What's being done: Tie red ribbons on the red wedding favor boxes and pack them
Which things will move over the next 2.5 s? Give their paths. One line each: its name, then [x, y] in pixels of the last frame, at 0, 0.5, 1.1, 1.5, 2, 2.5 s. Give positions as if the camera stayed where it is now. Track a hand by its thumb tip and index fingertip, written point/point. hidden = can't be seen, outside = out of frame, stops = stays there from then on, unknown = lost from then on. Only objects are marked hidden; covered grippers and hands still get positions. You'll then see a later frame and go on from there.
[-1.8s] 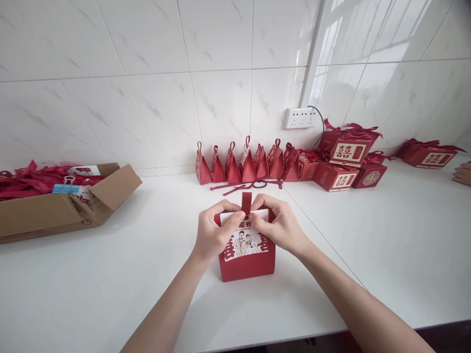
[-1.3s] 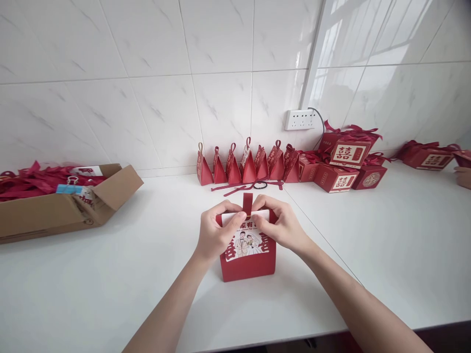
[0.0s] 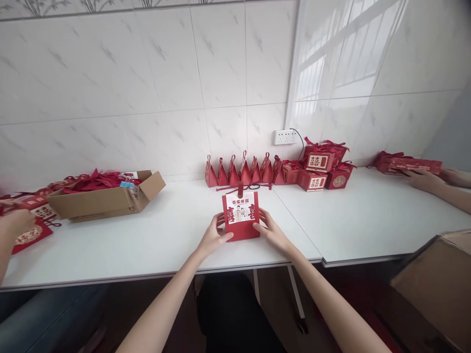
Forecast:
red gift box with bride-and-groom picture and window: [241, 216] [253, 222] [268, 228] [275, 233] [275, 236] [274, 241]
left hand: [234, 232]/[227, 214] [239, 243]/[225, 217] [261, 261]/[269, 250] [265, 278]/[276, 262] [250, 240]/[254, 224] [247, 241]/[251, 226]
right hand: [254, 222]/[254, 208] [269, 229]/[258, 227] [296, 231]/[264, 230] [295, 244]/[284, 239] [297, 242]/[284, 237] [309, 263]/[294, 232]

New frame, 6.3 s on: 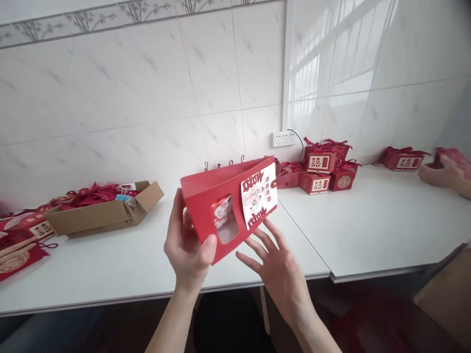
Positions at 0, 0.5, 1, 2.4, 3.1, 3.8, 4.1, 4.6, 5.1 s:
red gift box with bride-and-groom picture and window: [232, 206] [249, 213] [272, 224] [251, 235] [253, 237] [291, 221] [261, 247] [231, 230] [245, 204]
left hand: [212, 234]/[190, 201] [216, 232]/[220, 189] [226, 229]/[227, 189] [216, 230]/[226, 221] [217, 235]/[227, 225] outside [232, 319]/[229, 285] [192, 249]/[181, 224] [238, 228]/[234, 213]
right hand: [291, 246]/[266, 217] [285, 226]/[278, 233] unknown

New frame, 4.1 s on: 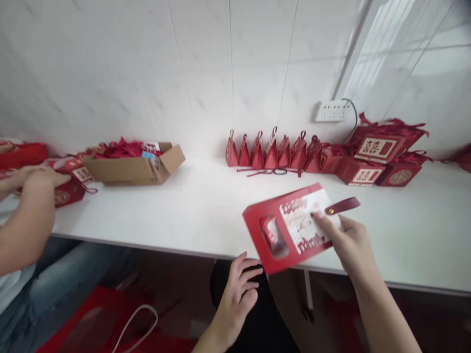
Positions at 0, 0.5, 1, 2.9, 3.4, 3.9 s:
red gift box with bride-and-groom picture and window: [291, 227] [268, 205] [282, 179] [224, 160] [218, 155] [258, 177]
left hand: [253, 284]/[248, 252] [226, 217]/[209, 187] [269, 204]/[262, 186] [227, 174]/[217, 173] [224, 167]/[219, 170] [251, 191]/[247, 179]
right hand: [313, 211]/[317, 225] [296, 192]/[294, 196] [312, 151]/[303, 161] [267, 185]/[265, 185] [269, 183]/[266, 185] [265, 186]/[268, 176]

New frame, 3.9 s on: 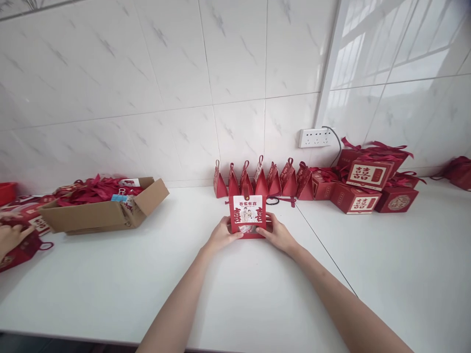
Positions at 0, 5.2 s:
red gift box with bride-and-groom picture and window: [248, 216] [348, 214]
left hand: [242, 234]/[236, 218] outside
right hand: [256, 228]/[260, 214] [345, 234]/[366, 228]

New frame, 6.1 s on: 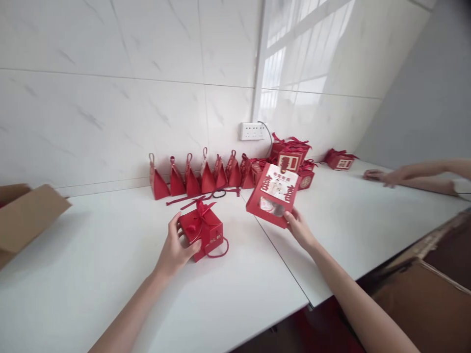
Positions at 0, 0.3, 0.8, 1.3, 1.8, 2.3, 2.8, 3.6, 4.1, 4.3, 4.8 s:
red gift box with bride-and-groom picture and window: [274, 194] [276, 191] [254, 194] stops
red favor box with ribbon bow and cord handles: [202, 232] [206, 231] [215, 244] [212, 237] [215, 233] [209, 233] [213, 236] [211, 233] stops
left hand: [202, 236]/[183, 212] [205, 238]/[185, 213] [209, 267]/[198, 221] [210, 260]/[199, 219] [202, 235]/[194, 242] [192, 228]/[188, 234] [198, 233]/[193, 238] [198, 231]/[190, 242] [195, 229]/[190, 236] stops
right hand: [286, 208]/[280, 204] [268, 212]/[283, 203] [242, 209]/[242, 200] [222, 225]/[222, 220] [223, 219]/[234, 222] [221, 226]/[230, 227] unknown

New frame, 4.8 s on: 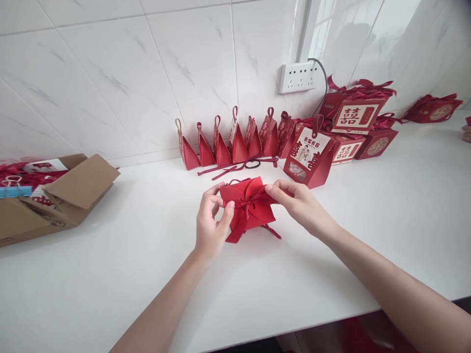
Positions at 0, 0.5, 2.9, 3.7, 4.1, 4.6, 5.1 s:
red favor box with ribbon bow and cord handles: [247, 205] [245, 205] [245, 200] [244, 198] [239, 202] [236, 201] [233, 199]
left hand: [231, 202]/[224, 209] [227, 200]/[221, 209] [235, 208]/[237, 207] [232, 202]/[223, 209] [231, 207]/[221, 180] [226, 205]/[234, 197] [221, 201]/[224, 192]
right hand: [265, 186]/[268, 201] [263, 188]/[268, 201] [246, 215]/[254, 175] [250, 222]/[255, 170] [273, 186]/[253, 184] [257, 211]/[260, 213] [258, 207]/[256, 210]

